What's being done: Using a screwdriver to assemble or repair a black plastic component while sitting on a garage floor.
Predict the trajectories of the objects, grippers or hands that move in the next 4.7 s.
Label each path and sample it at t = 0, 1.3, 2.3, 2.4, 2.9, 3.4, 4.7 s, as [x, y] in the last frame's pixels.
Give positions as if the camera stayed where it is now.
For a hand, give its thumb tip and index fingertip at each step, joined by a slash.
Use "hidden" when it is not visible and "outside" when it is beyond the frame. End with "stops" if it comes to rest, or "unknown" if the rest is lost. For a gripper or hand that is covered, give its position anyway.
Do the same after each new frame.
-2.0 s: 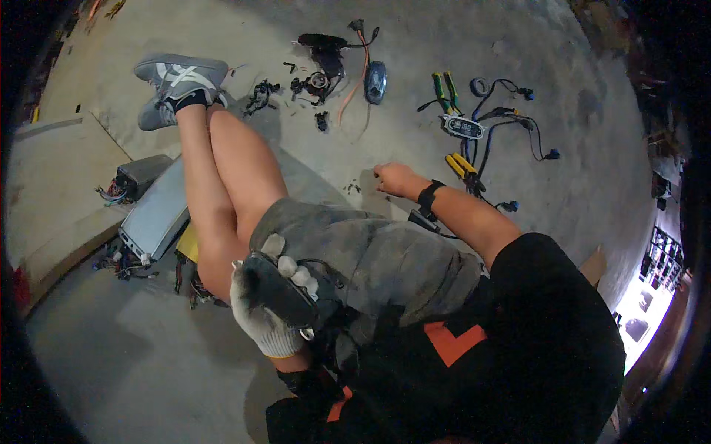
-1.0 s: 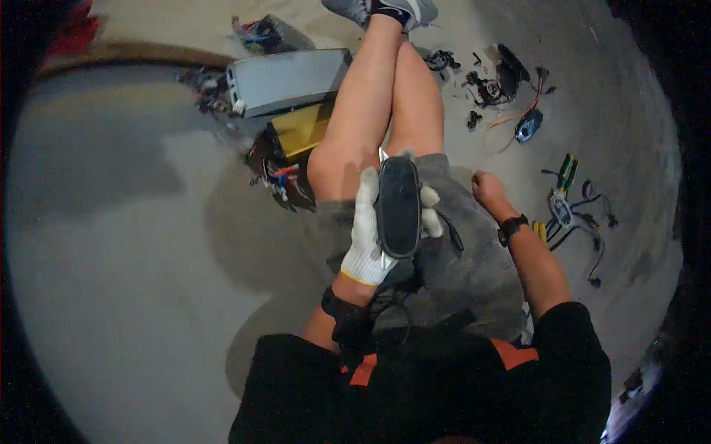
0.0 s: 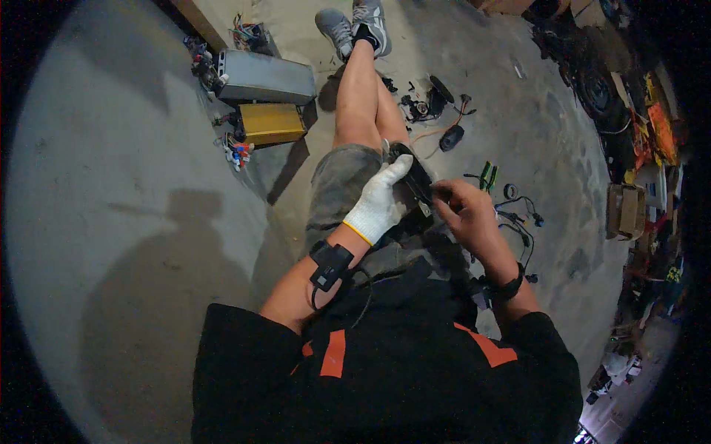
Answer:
black oval plastic component with cable: [411, 175] [411, 160] [411, 160] [410, 160] [411, 161] [410, 162] [398, 170]
left hand: [407, 156]/[413, 156] [403, 156]/[411, 158] [402, 154]/[410, 154] [402, 154]/[410, 154] [403, 153]/[410, 155] [401, 154]/[408, 149] [382, 141]/[403, 148]
right hand: [437, 203]/[436, 186] [437, 198]/[433, 186] [436, 195]/[434, 183] [436, 197]/[433, 184] [438, 191]/[437, 184] [436, 192]/[431, 185] [488, 150]/[504, 121]

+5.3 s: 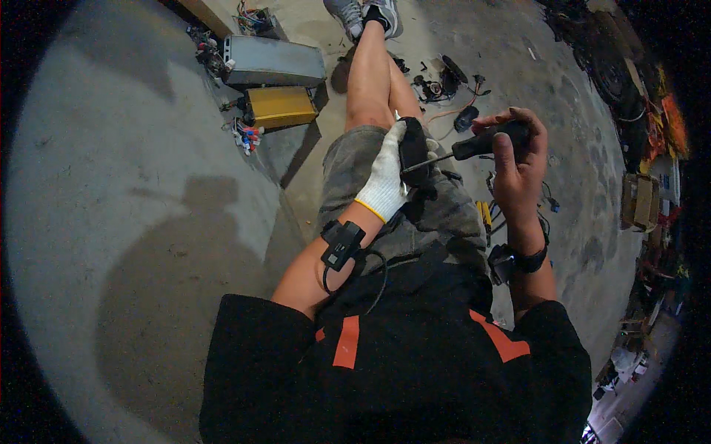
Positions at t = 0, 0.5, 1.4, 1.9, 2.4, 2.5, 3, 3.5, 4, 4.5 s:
black and red screwdriver: [472, 147] [461, 173] [464, 168] [459, 171] [463, 154] [459, 161] [455, 159] stops
right hand: [497, 133]/[509, 107] [472, 194]/[489, 162] [479, 180]/[505, 148] [471, 181]/[490, 140] [491, 142]/[496, 110] [491, 144]/[494, 113] [475, 156]/[477, 115] [475, 143]/[477, 123] [474, 152]/[482, 131] [474, 139]/[484, 122]

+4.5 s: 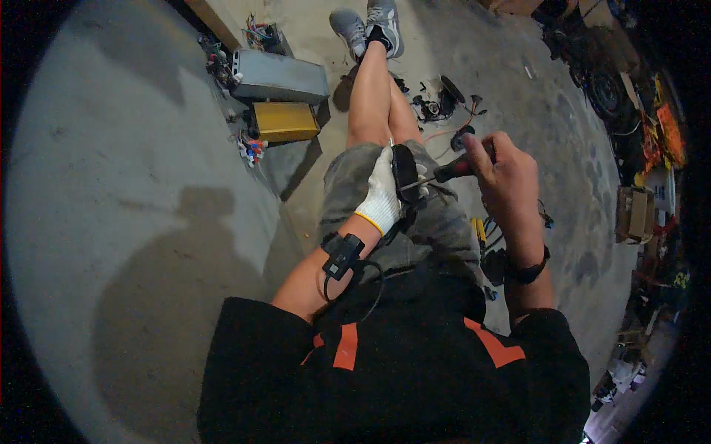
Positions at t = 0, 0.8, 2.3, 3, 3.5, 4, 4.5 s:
black oval plastic component with cable: [404, 173] [408, 175] [410, 175] [407, 178] [403, 178] [407, 178] [416, 182]
black and red screwdriver: [450, 171] [451, 168] [453, 184] [446, 208] [448, 193] [454, 207] [483, 168]
right hand: [467, 155]/[477, 140] [460, 150]/[470, 135] [461, 193]/[467, 170] [458, 236]/[446, 206] [454, 185]/[478, 188] [459, 221]/[458, 197] [482, 153]/[487, 118]

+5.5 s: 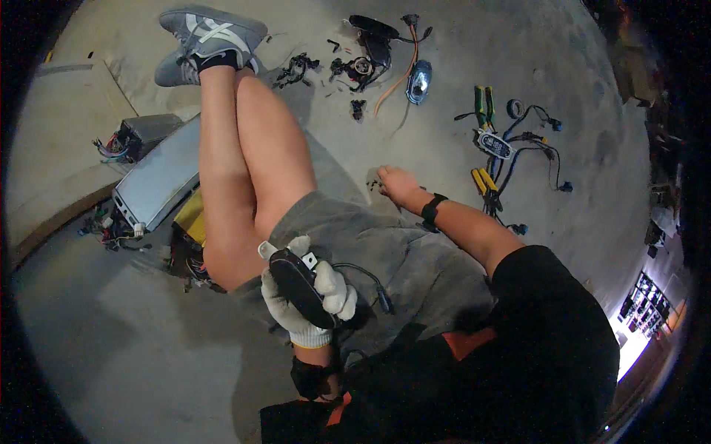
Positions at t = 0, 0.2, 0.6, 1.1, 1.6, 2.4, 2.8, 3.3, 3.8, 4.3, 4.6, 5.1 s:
black oval plastic component with cable: [300, 287] [302, 288] [314, 287] [345, 278] [363, 240] [368, 236] [369, 232] [369, 231] [367, 232] [364, 232] [362, 232] [352, 241]
small dark screw: hidden hidden hidden [442, 135] [401, 274] [395, 280] [383, 291] [387, 280] [391, 270] [394, 266] [396, 262] hidden
left hand: [266, 270]/[300, 232] [267, 269]/[303, 230] [279, 263]/[317, 225] [309, 269]/[348, 247] [342, 225]/[359, 217] [350, 222]/[364, 212] [350, 216]/[366, 211] [348, 215]/[361, 211] unknown
right hand: [381, 190]/[382, 177] [380, 188]/[382, 180] [388, 185]/[388, 181] [446, 145]/[444, 133] [419, 273]/[414, 272] [412, 280]/[397, 280] [411, 287]/[391, 291] [404, 275]/[394, 271] [402, 270]/[395, 260] [401, 270]/[401, 255] [400, 265]/[402, 248] [400, 264]/[403, 254]

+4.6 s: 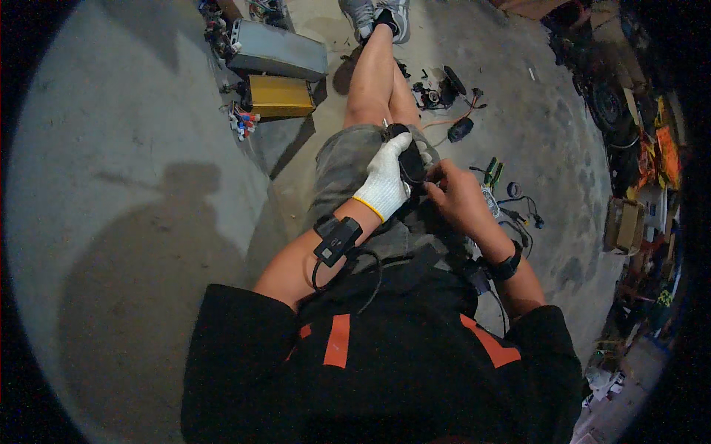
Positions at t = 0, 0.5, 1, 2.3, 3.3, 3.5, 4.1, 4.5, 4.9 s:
black and red screwdriver: hidden hidden hidden [486, 161] [472, 156] [469, 158] [474, 158] [471, 158] [467, 157]
right hand: [428, 186]/[435, 174] [429, 184]/[434, 177] [427, 187]/[431, 178] [520, 133]/[530, 123] [508, 136]/[513, 107] [514, 135]/[514, 111] [507, 137]/[512, 112] [510, 142]/[508, 109] [495, 144]/[499, 105]

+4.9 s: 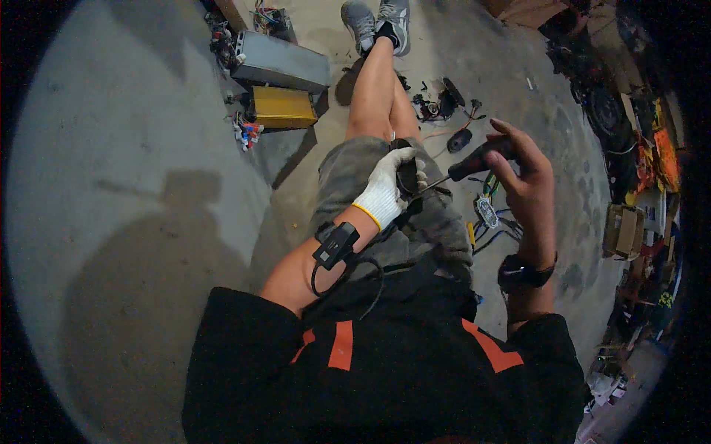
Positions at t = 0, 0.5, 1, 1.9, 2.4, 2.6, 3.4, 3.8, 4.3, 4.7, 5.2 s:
black and red screwdriver: [464, 169] [467, 165] [465, 173] [464, 175] [466, 170] [466, 175] [467, 179] stops
right hand: [491, 155]/[495, 117] [496, 145]/[505, 120] [490, 147]/[495, 132] [488, 159]/[486, 142] [498, 146]/[492, 128] [490, 150]/[498, 149] [490, 168]/[488, 152] [488, 145]/[497, 160] [488, 168]/[496, 171] [491, 183]/[489, 164] [493, 147]/[495, 157]

